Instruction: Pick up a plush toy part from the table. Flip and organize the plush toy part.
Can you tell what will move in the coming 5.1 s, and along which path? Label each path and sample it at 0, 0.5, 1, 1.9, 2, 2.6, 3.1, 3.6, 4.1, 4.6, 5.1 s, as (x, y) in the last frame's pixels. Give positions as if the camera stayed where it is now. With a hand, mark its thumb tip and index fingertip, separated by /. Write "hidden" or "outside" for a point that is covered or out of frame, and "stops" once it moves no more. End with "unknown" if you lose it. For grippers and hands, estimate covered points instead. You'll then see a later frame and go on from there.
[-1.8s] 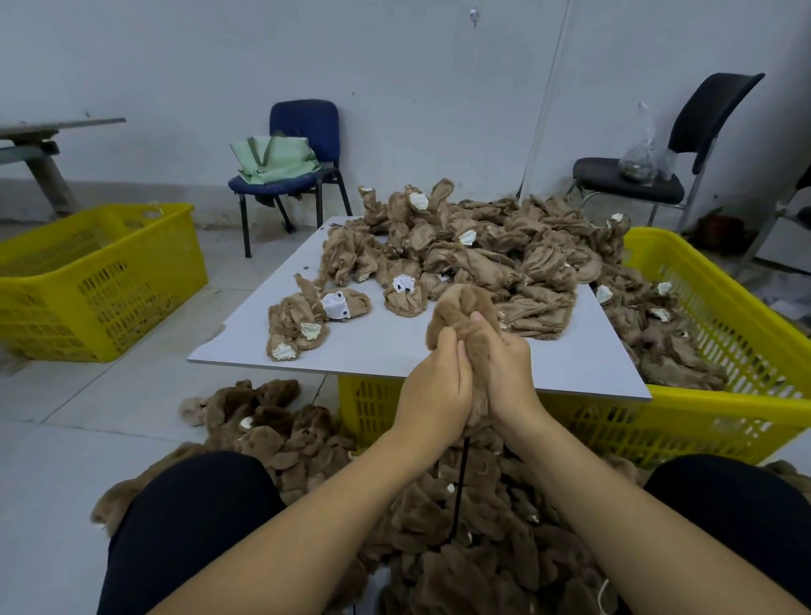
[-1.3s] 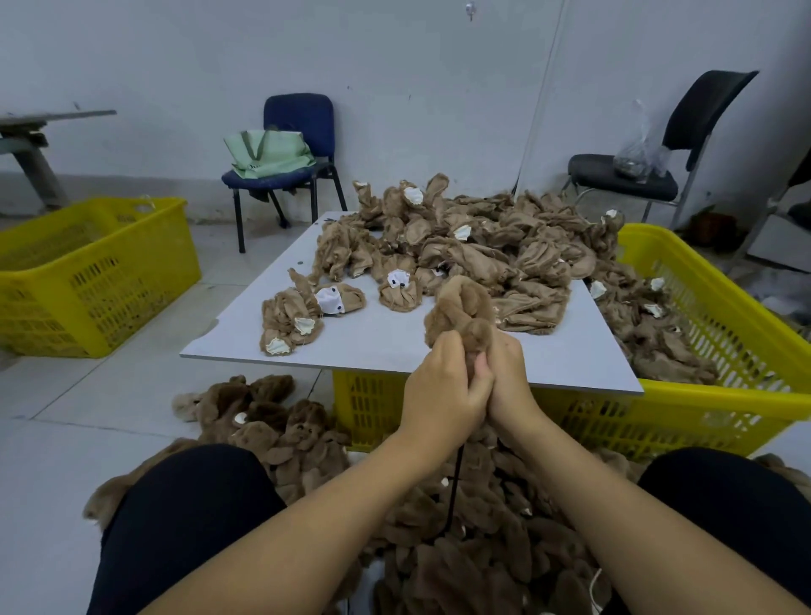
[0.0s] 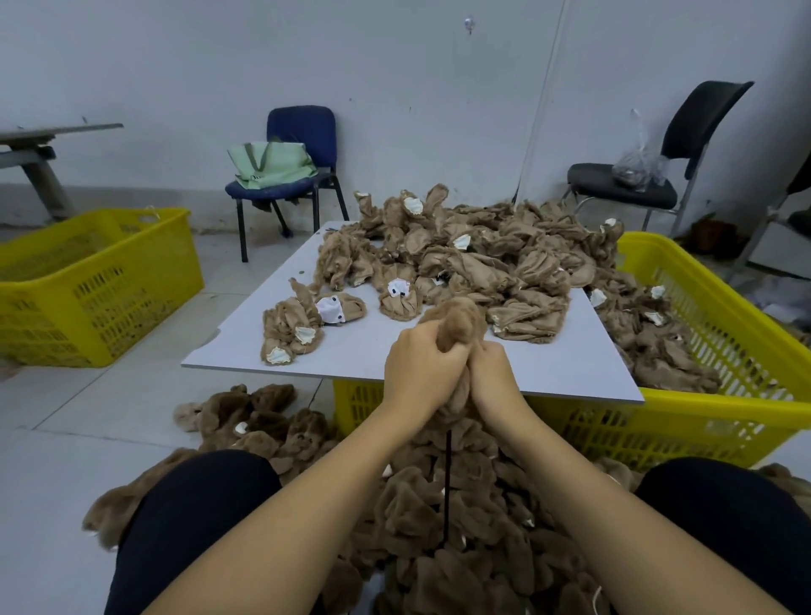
brown plush toy skin with white paws: (461, 340) (471, 327) (462, 357) (454, 364) (460, 357) (461, 369) (459, 334) (467, 356) (449, 340) (450, 343) (443, 398)
left hand: (464, 334)/(448, 358) (483, 338)/(473, 347) (468, 364)/(457, 373) (462, 359)/(451, 363) (461, 344)/(448, 357) (467, 402)/(458, 398) (431, 288)/(435, 316) (471, 324)/(470, 323) (442, 300)/(438, 326) (471, 331)/(465, 341) (472, 311)/(475, 346)
right hand: (460, 338)/(456, 364) (463, 346)/(457, 364) (461, 373)/(456, 391) (480, 339)/(483, 358) (469, 307)/(482, 300) (461, 305)/(447, 331) (458, 279)/(431, 301) (475, 299)/(450, 336) (446, 312)/(444, 306) (435, 357)/(423, 331) (442, 357)/(423, 352)

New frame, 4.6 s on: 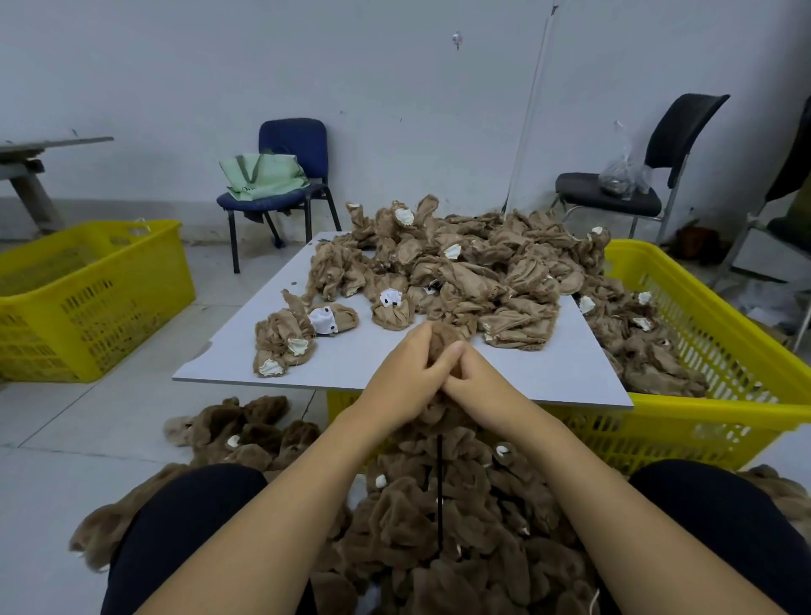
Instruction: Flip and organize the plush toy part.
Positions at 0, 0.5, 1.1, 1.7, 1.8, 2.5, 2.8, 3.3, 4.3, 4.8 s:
brown plush toy skin with white paws: (441, 353) (435, 407) (426, 419) (428, 346) (429, 352) (445, 357) (449, 359) (431, 367) (446, 392) (448, 391)
left hand: (462, 340)/(456, 350) (462, 321)/(466, 355) (448, 345)/(441, 345) (414, 284)/(434, 312) (414, 306)/(434, 328) (450, 341)/(431, 354) (457, 347)/(461, 330) (437, 327)/(442, 311) (464, 325)/(459, 313) (443, 301)/(455, 304)
right hand: (427, 367)/(414, 341) (433, 367)/(415, 362) (422, 383)/(406, 374) (435, 379)/(424, 347) (425, 376)/(423, 352) (428, 367)/(411, 363) (439, 369)/(421, 367) (437, 331)/(420, 328) (446, 343)/(428, 358) (443, 341)/(435, 356)

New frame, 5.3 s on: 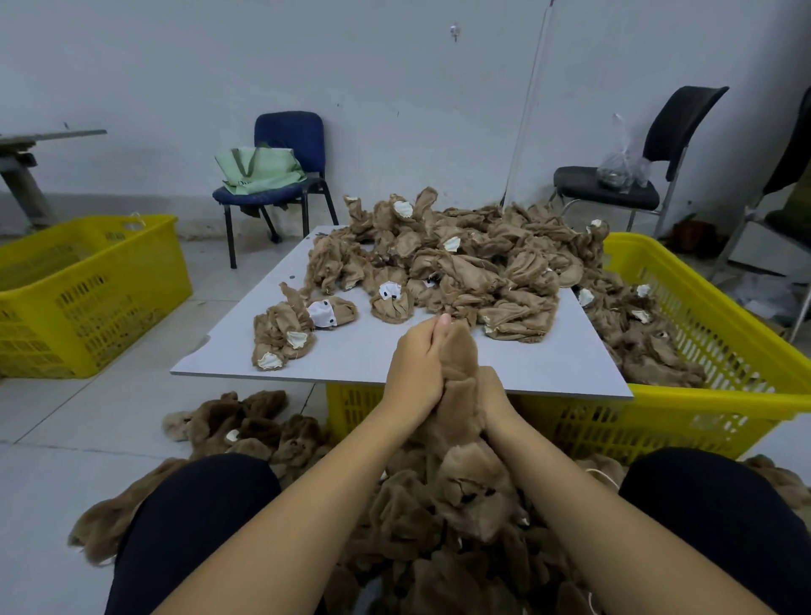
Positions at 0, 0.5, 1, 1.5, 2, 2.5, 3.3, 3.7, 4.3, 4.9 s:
brown plush toy skin with white paws: (459, 412) (443, 387) (459, 387) (454, 385) (450, 406) (446, 396) (437, 399) (438, 394) (447, 391) (441, 402)
left hand: (446, 311)/(453, 353) (416, 306)/(425, 329) (465, 319)/(459, 329) (429, 303)/(444, 332) (433, 316)/(444, 363) (419, 321)/(434, 338) (412, 291)/(443, 299) (419, 321)/(444, 332) (472, 303)/(447, 323) (456, 322)/(451, 332)
right hand: (457, 377)/(446, 379) (431, 343)/(425, 335) (458, 312)/(436, 342) (451, 298)/(439, 346) (449, 320)/(434, 362) (448, 320)/(438, 355) (421, 329)/(412, 316) (427, 340)/(421, 350) (436, 320)/(439, 325) (431, 322)/(434, 337)

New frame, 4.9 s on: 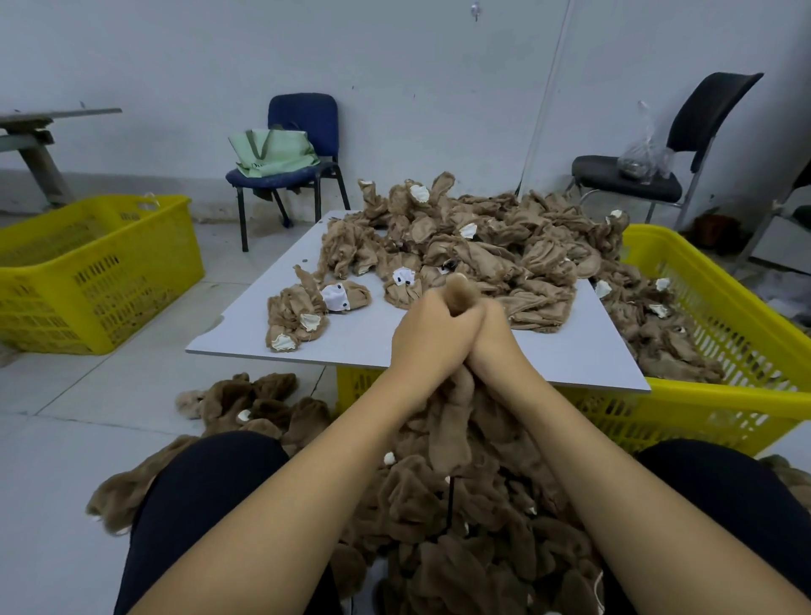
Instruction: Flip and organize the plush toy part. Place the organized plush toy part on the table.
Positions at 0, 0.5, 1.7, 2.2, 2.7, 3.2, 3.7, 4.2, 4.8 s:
brown plush toy skin with white paws: (457, 387) (470, 391) (447, 417) (447, 411) (456, 379) (464, 356) (473, 323) (452, 320) (477, 318)
left hand: (475, 306)/(469, 317) (491, 294)/(497, 294) (473, 336)/(469, 341) (483, 321)/(476, 318) (485, 339)/(478, 328) (462, 331)/(453, 323) (457, 298)/(457, 286) (423, 311)/(438, 293) (475, 341)/(466, 337)
right hand: (449, 307)/(453, 322) (458, 304)/(450, 312) (451, 359)/(435, 356) (448, 363)/(437, 348) (437, 313)/(432, 321) (475, 274)/(456, 304) (464, 297)/(463, 291) (487, 292)/(505, 303) (469, 284)/(457, 302)

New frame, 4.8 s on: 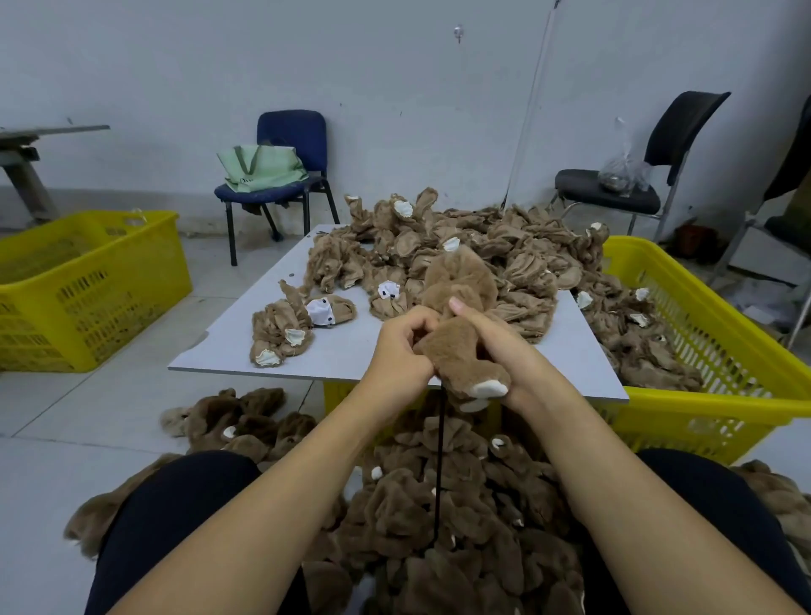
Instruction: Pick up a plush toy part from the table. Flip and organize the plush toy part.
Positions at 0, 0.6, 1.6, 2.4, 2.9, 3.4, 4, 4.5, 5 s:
brown plush toy skin with white paws: (454, 332) (430, 338) (427, 339) (451, 347) (449, 334) (459, 352) (469, 367) (432, 374) (438, 348)
left hand: (452, 355)/(443, 351) (437, 319)/(422, 355) (418, 305)/(412, 335) (432, 323)/(444, 349) (445, 309)/(437, 348) (454, 324)/(463, 350) (460, 343)/(469, 323) (442, 355)/(433, 358) (443, 342)/(439, 318)
right hand: (445, 299)/(436, 316) (433, 304)/(424, 319) (412, 295)/(419, 322) (436, 304)/(450, 328) (440, 293)/(456, 315) (456, 314)/(447, 337) (456, 329)/(462, 346) (422, 347)/(417, 356) (443, 325)/(421, 297)

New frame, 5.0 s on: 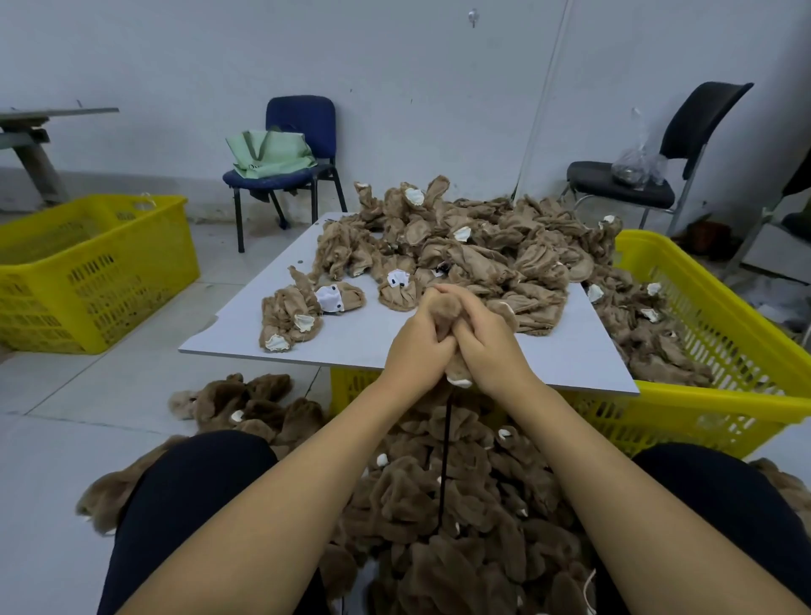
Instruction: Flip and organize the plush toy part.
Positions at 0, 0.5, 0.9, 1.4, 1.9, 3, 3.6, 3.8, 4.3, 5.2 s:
brown plush toy skin with white paws: (450, 336) (448, 361) (453, 358) (475, 339) (475, 340) (450, 334) (459, 323) (458, 319) (461, 330) (465, 327)
left hand: (456, 330)/(452, 306) (454, 354)/(445, 361) (453, 361)/(451, 359) (453, 324)/(465, 307) (469, 331)/(473, 322) (446, 347)/(432, 338) (439, 361)/(439, 338) (436, 355)/(440, 335) (456, 307)/(453, 302) (473, 290)/(465, 305)
right hand: (456, 312)/(435, 283) (449, 339)/(442, 352) (449, 345)/(436, 334) (451, 338)/(451, 297) (486, 344)/(483, 332) (449, 341)/(459, 329) (471, 355)/(459, 328) (476, 350)/(462, 328) (485, 360)/(482, 336) (470, 354)/(459, 318)

